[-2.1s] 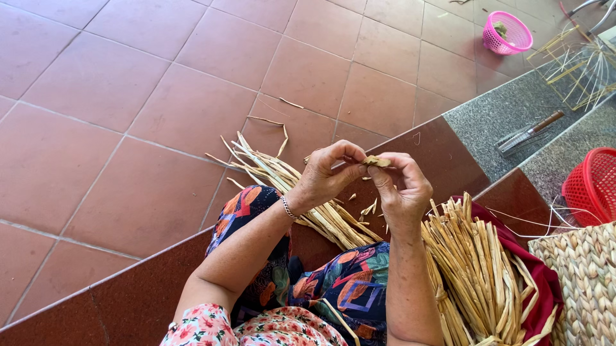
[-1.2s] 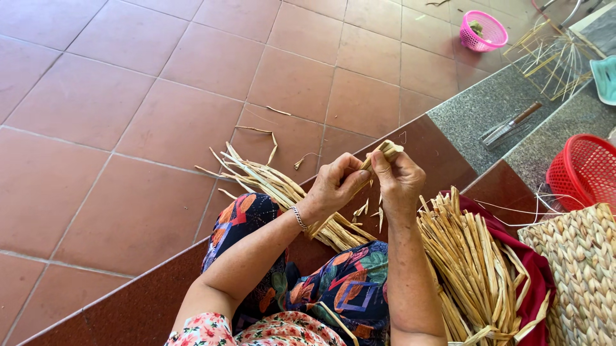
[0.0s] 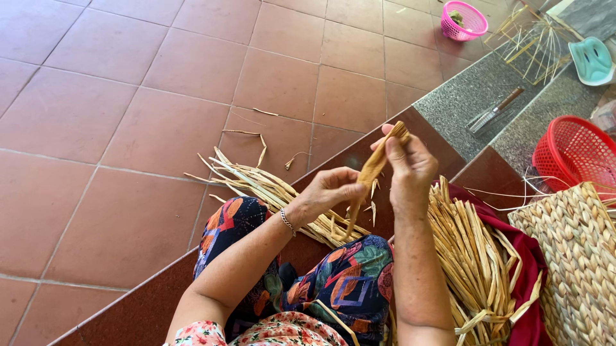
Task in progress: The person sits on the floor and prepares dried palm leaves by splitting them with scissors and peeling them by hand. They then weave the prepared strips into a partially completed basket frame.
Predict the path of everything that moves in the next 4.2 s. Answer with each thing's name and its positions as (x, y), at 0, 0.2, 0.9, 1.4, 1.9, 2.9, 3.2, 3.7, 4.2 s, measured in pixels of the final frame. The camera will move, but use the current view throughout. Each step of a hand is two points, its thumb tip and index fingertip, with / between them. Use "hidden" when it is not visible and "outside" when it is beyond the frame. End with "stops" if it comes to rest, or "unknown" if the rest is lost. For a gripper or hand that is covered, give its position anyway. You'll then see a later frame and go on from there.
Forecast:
long dried leaf strip: (367, 178) (382, 183) (331, 198) (318, 154) (346, 197) (356, 209) (358, 211) (356, 216) (357, 218)
black metal scissors: hidden hidden hidden outside outside (379, 217) (376, 216) (374, 218) (374, 222)
left hand: (359, 188)/(365, 183) (369, 202)/(373, 202) (336, 161)/(340, 155) (321, 132)/(318, 129) (350, 168)/(351, 163) (363, 174)/(365, 175) (363, 172)/(367, 177) (366, 177)/(367, 181) (367, 182)/(368, 188)
right hand: (391, 138)/(387, 131) (431, 114)/(423, 114) (380, 178)/(379, 170) (400, 344)/(406, 345) outside (359, 241)/(386, 214) (359, 234)/(382, 213) (358, 235)/(381, 214) (362, 235)/(379, 218)

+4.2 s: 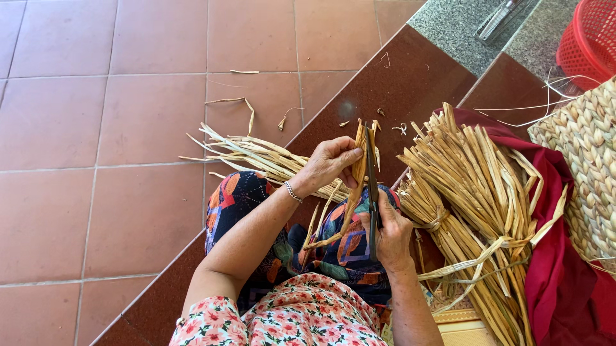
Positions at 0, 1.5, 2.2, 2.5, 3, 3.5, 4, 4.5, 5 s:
long dried leaf strip: (355, 192) (322, 192) (357, 166) (366, 206) (423, 224) (422, 240) (412, 229) (431, 258) (394, 310)
black metal scissors: (372, 194) (411, 283) (403, 301) stops
bunch of pale split leaf strips: (271, 161) (271, 161) (271, 161) (271, 161) (271, 161) (271, 161) (285, 166) (305, 80) (363, 137)
left hand: (358, 151)/(362, 156) (313, 206)/(325, 194) (321, 150)/(318, 147) (335, 191)/(348, 175) (311, 168)/(334, 149) (329, 203)/(346, 158) (317, 174)/(320, 171) (317, 93)/(306, 81) unknown
right hand: (362, 211)/(379, 187) (397, 302)/(420, 291) (416, 288)/(421, 283) (408, 195)/(387, 185) (449, 179)/(439, 182) (441, 212)/(432, 209) (428, 205)/(421, 201) (461, 235)/(452, 232) (389, 274)/(384, 252)

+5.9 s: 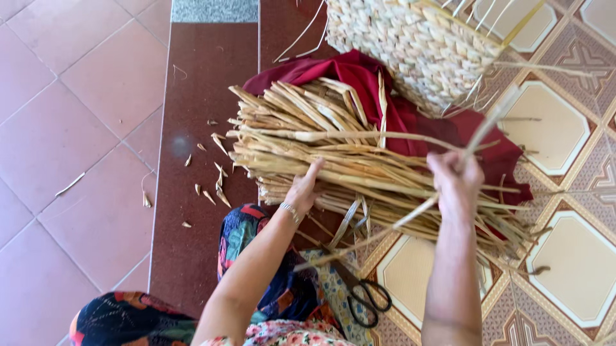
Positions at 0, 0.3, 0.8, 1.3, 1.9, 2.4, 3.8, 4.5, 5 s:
long dried leaf strip: (433, 200) (414, 153) (398, 76) (319, 205) (419, 151) (398, 239) (466, 81) (240, 28) (232, 102)
dark red cloth: (419, 130) (401, 120) (385, 91) (361, 128) (324, 127) (355, 155) (284, 134) stops
partly woven yellow basket frame: (424, 43) (424, 43) (424, 43) (424, 43) (424, 43) (424, 43) (416, 12) (107, 57) (93, 157)
left hand: (320, 161)/(321, 164) (310, 196)/(315, 194) (285, 184)/(293, 186) (296, 128)/(269, 120) (178, 171)/(168, 163) (306, 219)/(300, 205) (314, 227)/(322, 198) (42, 228)/(46, 203) (57, 286)/(72, 273)
right hand: (431, 161)/(438, 161) (411, 89)/(410, 96) (380, 79)/(381, 78) (325, 199)/(322, 193) (398, 161)/(409, 159) (397, 244)/(396, 240) outside/(498, 4) outside (209, 62)/(201, 69)

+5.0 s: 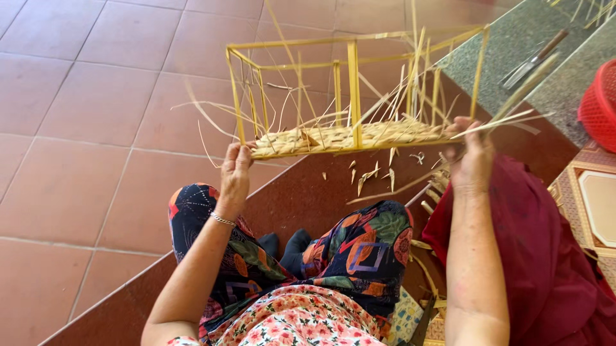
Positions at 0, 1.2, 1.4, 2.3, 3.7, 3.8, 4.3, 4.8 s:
long dried leaf strip: (457, 159) (389, 210) (401, 239) (366, 253) (371, 259) (371, 258) (370, 262) (366, 258)
partly woven yellow basket frame: (354, 106) (332, 132) (332, 132) (332, 132) (355, 129) stops
left hand: (244, 147)/(254, 148) (313, 197)/(329, 195) (306, 182)/(317, 183) (313, 214)/(311, 212) (303, 186)/(304, 181) (303, 186)/(304, 182) (302, 186)/(303, 184) (296, 181)/(296, 178)
right hand: (478, 124)/(465, 122) (452, 187)/(433, 191) (458, 221)/(439, 223) (315, 191)/(309, 192) (309, 189)/(309, 195) (308, 189)/(308, 195) (310, 190)/(305, 195) (307, 193)/(310, 190)

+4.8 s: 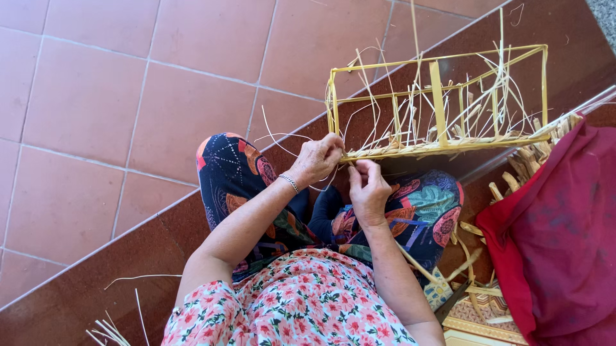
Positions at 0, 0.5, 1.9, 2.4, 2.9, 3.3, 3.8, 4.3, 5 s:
long dried leaf strip: (409, 258) (417, 254) (424, 262) (428, 284) (445, 328) (419, 274) (423, 291) (453, 192) (354, 223)
partly woven yellow basket frame: (439, 111) (431, 108) (439, 123) (425, 131) (442, 123) (438, 106) (434, 99) (412, 103) (431, 98)
left hand: (338, 149)/(338, 145) (334, 151)/(337, 147) (325, 144)/(324, 142) (326, 142)/(328, 136) (327, 139)/(324, 137) (327, 141)/(328, 138) (332, 138)/(333, 128) (330, 145)/(334, 136) (335, 137)/(335, 126)
right hand: (350, 167)/(355, 162) (345, 161)/(340, 148) (343, 166)/(347, 152) (344, 165)/(347, 143) (342, 164)/(344, 148) (337, 165)/(339, 163) (344, 206)/(344, 190) (514, 240)/(496, 218) (348, 162)/(344, 169)

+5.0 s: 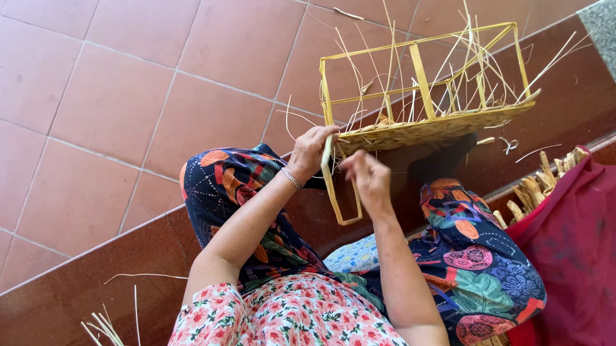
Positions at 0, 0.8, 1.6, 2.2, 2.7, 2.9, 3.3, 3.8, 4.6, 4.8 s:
long dried leaf strip: (348, 222) (266, 134) (287, 155) (358, 183) (347, 156) (363, 205) (377, 190) (383, 190) (399, 207) (363, 202)
partly woven yellow basket frame: (425, 96) (429, 86) (427, 90) (422, 89) (422, 87) (420, 92) (422, 88) (413, 90) (423, 93) (423, 93)
left hand: (335, 138)/(336, 127) (338, 124)/(339, 118) (344, 133)/(343, 128) (334, 131)/(331, 123) (333, 131)/(330, 128) (330, 131)/(330, 129) (328, 142)/(337, 125) (335, 136)/(330, 134) (331, 139)/(329, 108) (340, 138)/(347, 116)
right hand: (346, 162)/(342, 169) (341, 133)/(346, 139) (341, 141)/(348, 139) (369, 197)/(369, 195) (344, 149)/(345, 147) (348, 158)/(350, 161) (366, 163)/(373, 165) (381, 192)/(387, 196) (422, 179)/(409, 189) (366, 174)/(357, 186)

